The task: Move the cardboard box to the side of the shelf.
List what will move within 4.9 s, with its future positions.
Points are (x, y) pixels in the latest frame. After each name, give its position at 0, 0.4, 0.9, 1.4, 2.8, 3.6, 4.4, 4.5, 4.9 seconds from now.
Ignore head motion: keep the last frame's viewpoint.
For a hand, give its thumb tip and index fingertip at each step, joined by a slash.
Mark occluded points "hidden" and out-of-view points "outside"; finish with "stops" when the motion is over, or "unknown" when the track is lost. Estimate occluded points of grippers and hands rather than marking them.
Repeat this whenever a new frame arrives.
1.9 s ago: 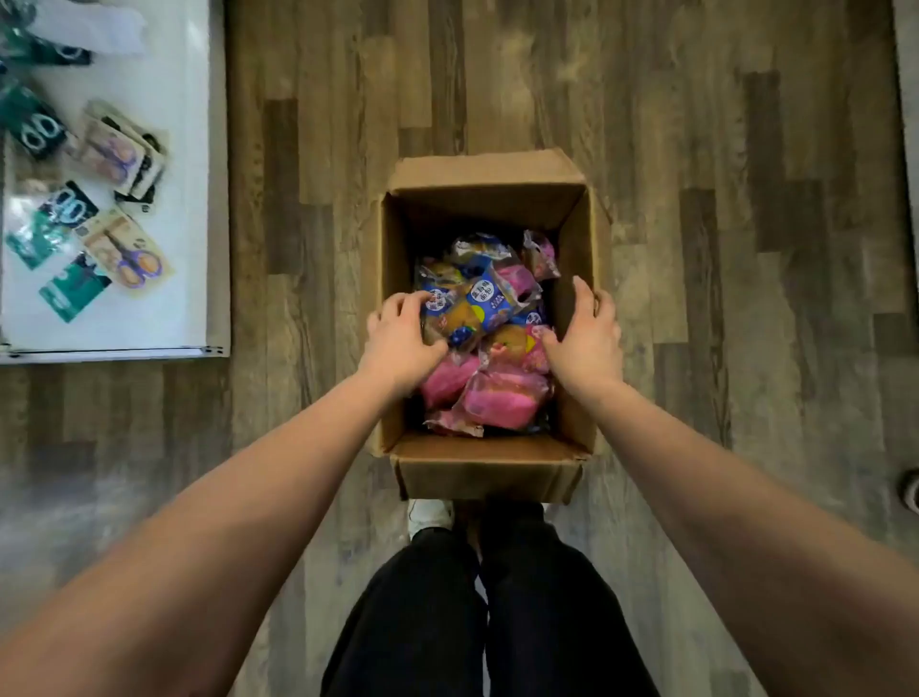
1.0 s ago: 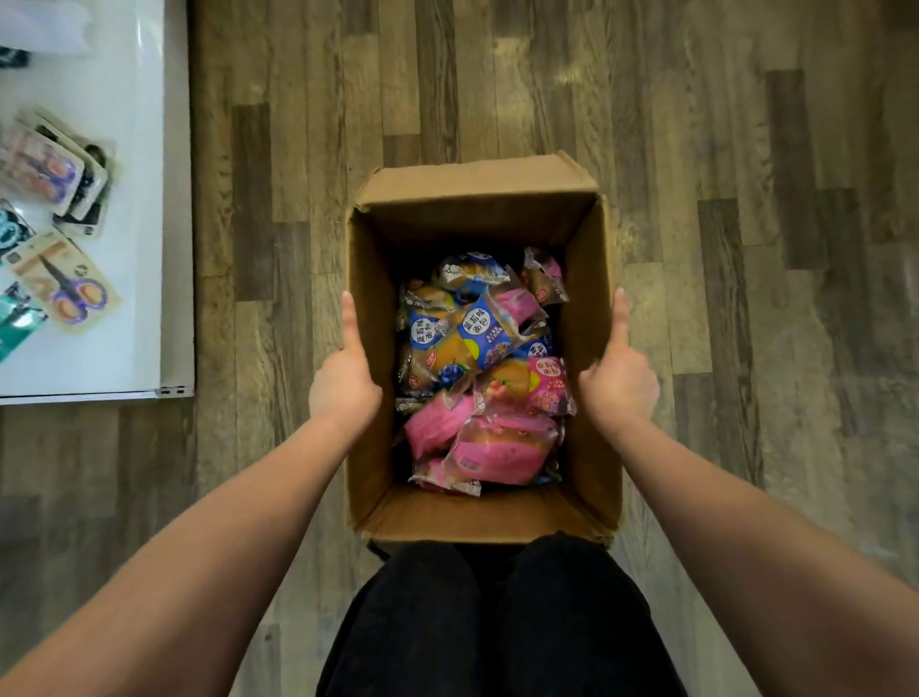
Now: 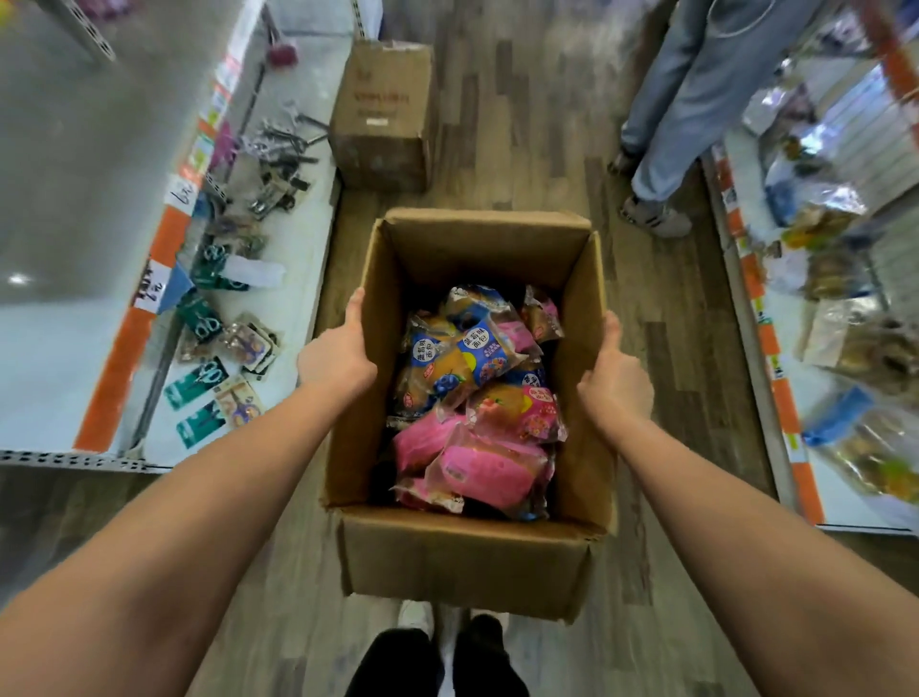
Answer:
open cardboard box: (474, 407) (475, 353) (434, 210) (423, 97) outside outside (382, 52) stops
pink bread packet: (488, 470) (497, 410) (442, 242) (440, 116) outside outside (380, 51) stops
blue bread packet: (468, 359) (468, 294) (427, 153) (413, 48) outside outside (378, 19) stops
left hand: (355, 364)/(353, 284) (339, 287)/(333, 252) (307, 128)/(301, 106) (312, 21)/outside outside outside outside outside outside
right hand: (590, 374)/(615, 311) (606, 298)/(629, 256) (545, 143)/(568, 108) (518, 28)/outside outside outside outside stops

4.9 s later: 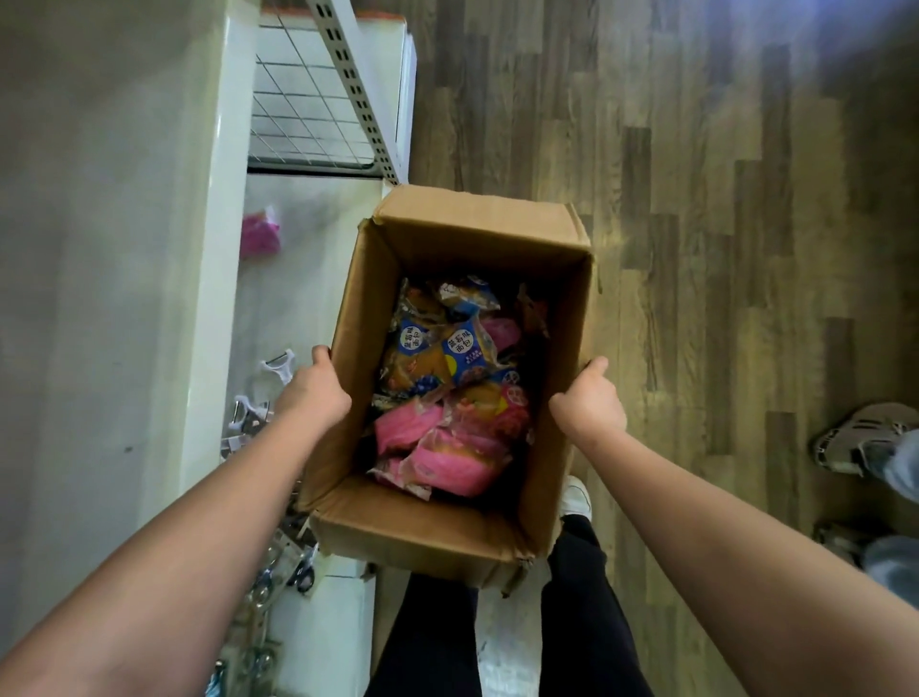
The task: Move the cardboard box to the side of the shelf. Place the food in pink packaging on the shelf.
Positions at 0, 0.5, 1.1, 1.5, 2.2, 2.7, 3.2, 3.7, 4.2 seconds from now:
pink bread packet: (457, 461) (452, 463) (452, 463) (452, 463) (452, 463) (452, 463) (452, 463) (438, 457) (440, 451)
left hand: (328, 390)/(318, 355) (321, 393)/(307, 355) (427, 360)/(390, 309) (367, 512)/(310, 451) (349, 628)/(258, 596) (468, 415)/(409, 415) (477, 441)/(423, 466) (460, 438)/(404, 478) (465, 431)/(405, 474)
right hand: (564, 399)/(595, 368) (509, 358)/(512, 313) (557, 245)/(498, 221) (476, 370)/(442, 350) (341, 475)/(245, 469) (437, 309)/(364, 308) (456, 389)/(404, 387) (455, 411)/(407, 395) (465, 429)/(413, 410)

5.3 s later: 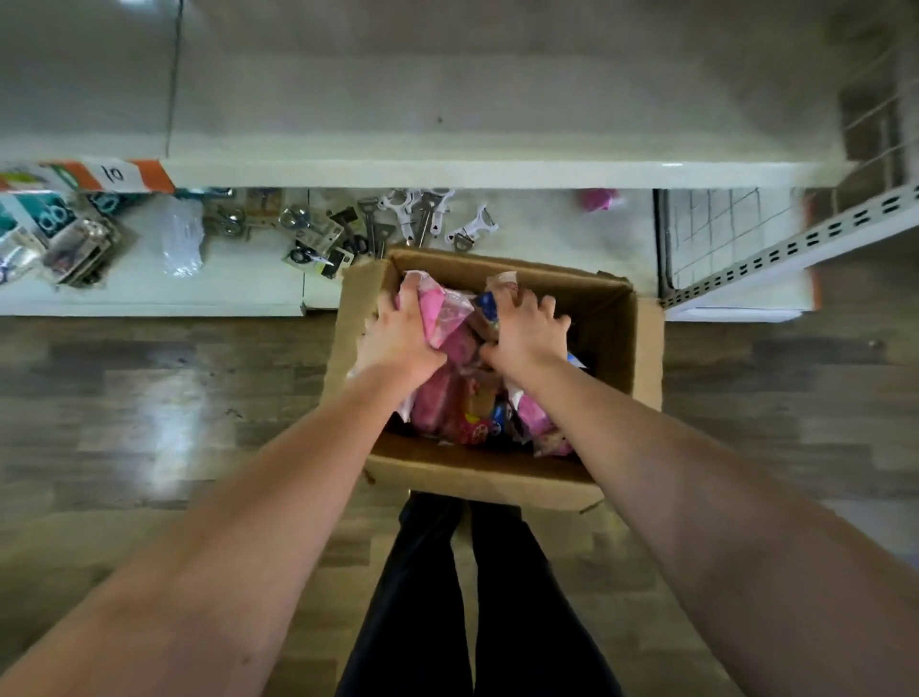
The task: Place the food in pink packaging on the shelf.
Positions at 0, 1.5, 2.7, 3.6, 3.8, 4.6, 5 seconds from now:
pink bread packet: (427, 323) outside outside outside outside outside outside
blue bread packet: (520, 323) outside outside outside outside outside outside
left hand: (442, 358)/(415, 276) outside outside outside outside outside outside
right hand: (484, 345)/(496, 275) outside outside outside outside outside outside

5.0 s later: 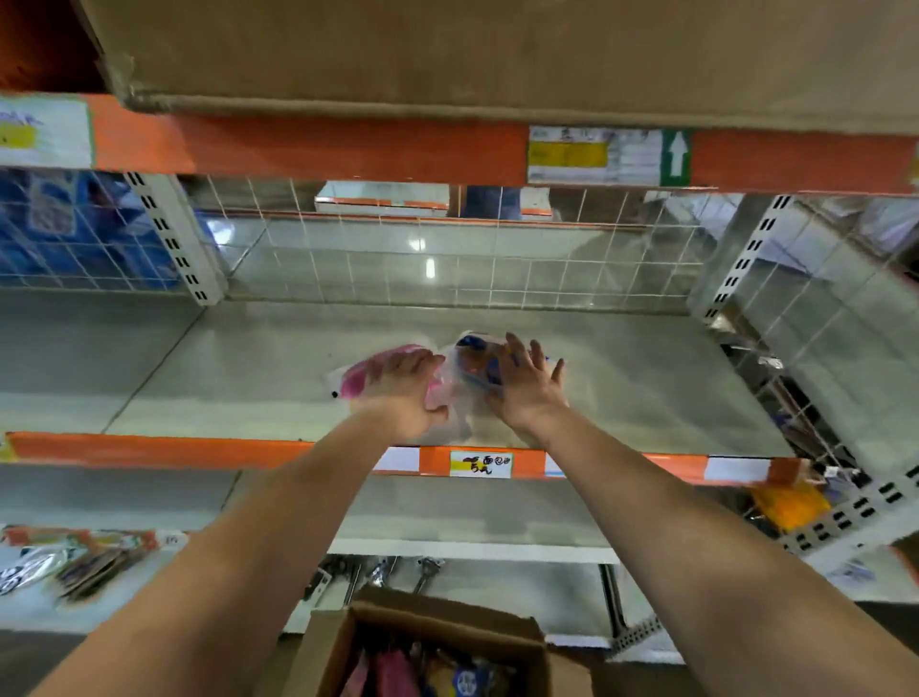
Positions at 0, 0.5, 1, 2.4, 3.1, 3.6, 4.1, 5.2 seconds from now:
blue bread packet: (495, 364) (512, 366) (505, 368) (510, 355) (612, 362) (666, 369) (640, 385) (666, 386)
left hand: (446, 407)/(441, 353) (477, 426)/(460, 376) (476, 413)/(467, 359) (487, 376)/(475, 332) (580, 400)/(562, 312) (595, 369)/(621, 312) (581, 369)/(610, 315) (602, 406)/(581, 326)
right hand: (491, 387)/(494, 341) (519, 409)/(500, 373) (532, 404)/(535, 359) (516, 381)/(515, 322) (628, 409)/(616, 330) (699, 388)/(720, 308) (626, 414)/(627, 325) (668, 401)/(660, 341)

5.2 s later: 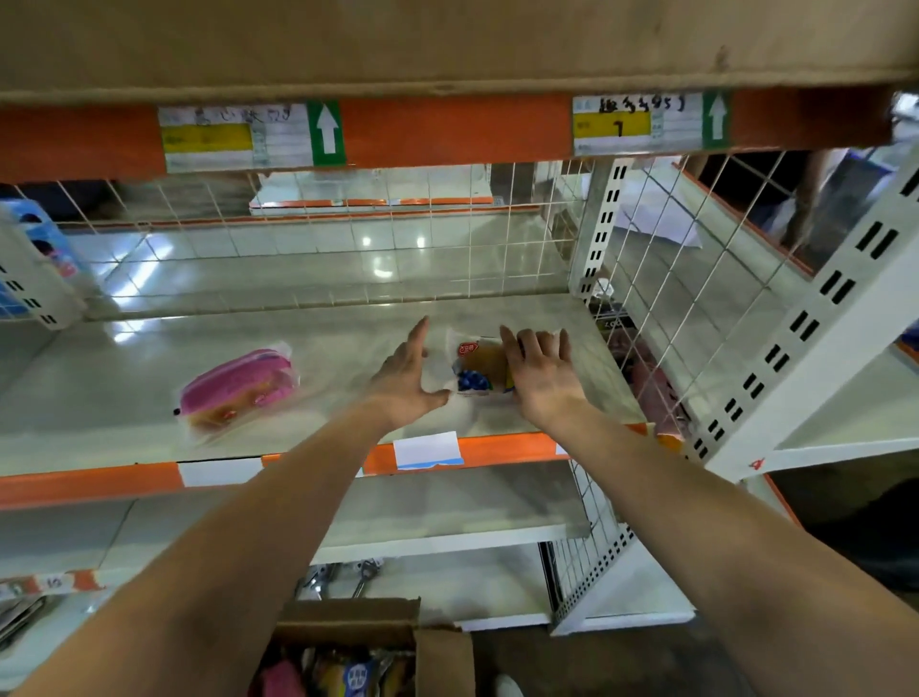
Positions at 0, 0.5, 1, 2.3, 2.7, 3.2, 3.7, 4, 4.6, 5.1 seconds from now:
pink bread packet: (237, 389) (237, 389) (237, 389) (237, 389) (237, 389) (237, 389) (237, 389) (237, 389) (239, 389) (283, 382)
blue bread packet: (500, 366) (538, 337) (547, 311) (544, 290) stops
left hand: (450, 393)/(424, 314) (495, 369)/(485, 332) (489, 356)/(484, 330) (477, 345)/(470, 320) (409, 356)/(400, 327) (229, 409)/(205, 379) (153, 453)/(129, 421) (182, 443)/(158, 415) (217, 419)/(193, 395) (270, 413)/(249, 381)
right hand: (519, 380)/(506, 321) (555, 345)/(548, 309) (570, 325)/(559, 289) (528, 315)/(527, 269) (421, 321)/(422, 274) (249, 370)/(239, 320) (167, 414)/(157, 368) (199, 405)/(198, 355) (249, 407)/(240, 360) (306, 396)/(290, 355)

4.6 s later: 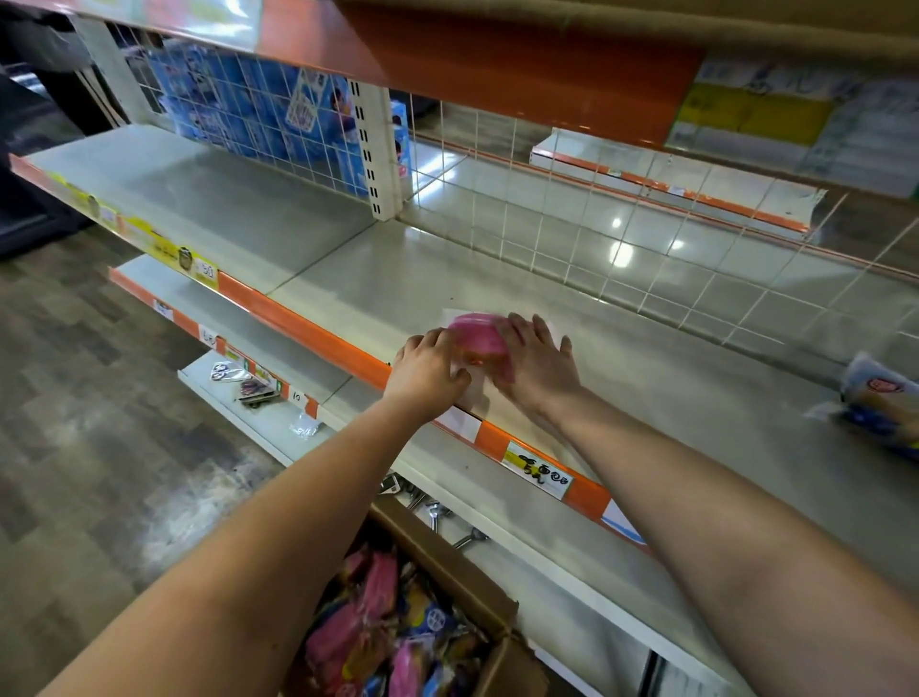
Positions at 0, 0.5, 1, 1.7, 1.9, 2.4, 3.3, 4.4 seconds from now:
pink bread packet: (488, 345) (530, 362) (610, 394) (664, 437) (666, 425) (697, 426) (734, 374) (742, 340)
left hand: (462, 365)/(452, 331) (505, 385)/(501, 343) (543, 407)/(565, 331) (628, 399)/(609, 380) (630, 376)/(609, 374) (621, 391)/(618, 397) (635, 396)/(643, 366) (615, 356)/(620, 341)
right hand: (487, 365)/(499, 317) (540, 384)/(545, 335) (623, 429)/(632, 369) (677, 430)/(684, 375) (665, 441)/(686, 365) (682, 454)/(697, 375) (707, 397)/(724, 343) (713, 381)/(717, 301)

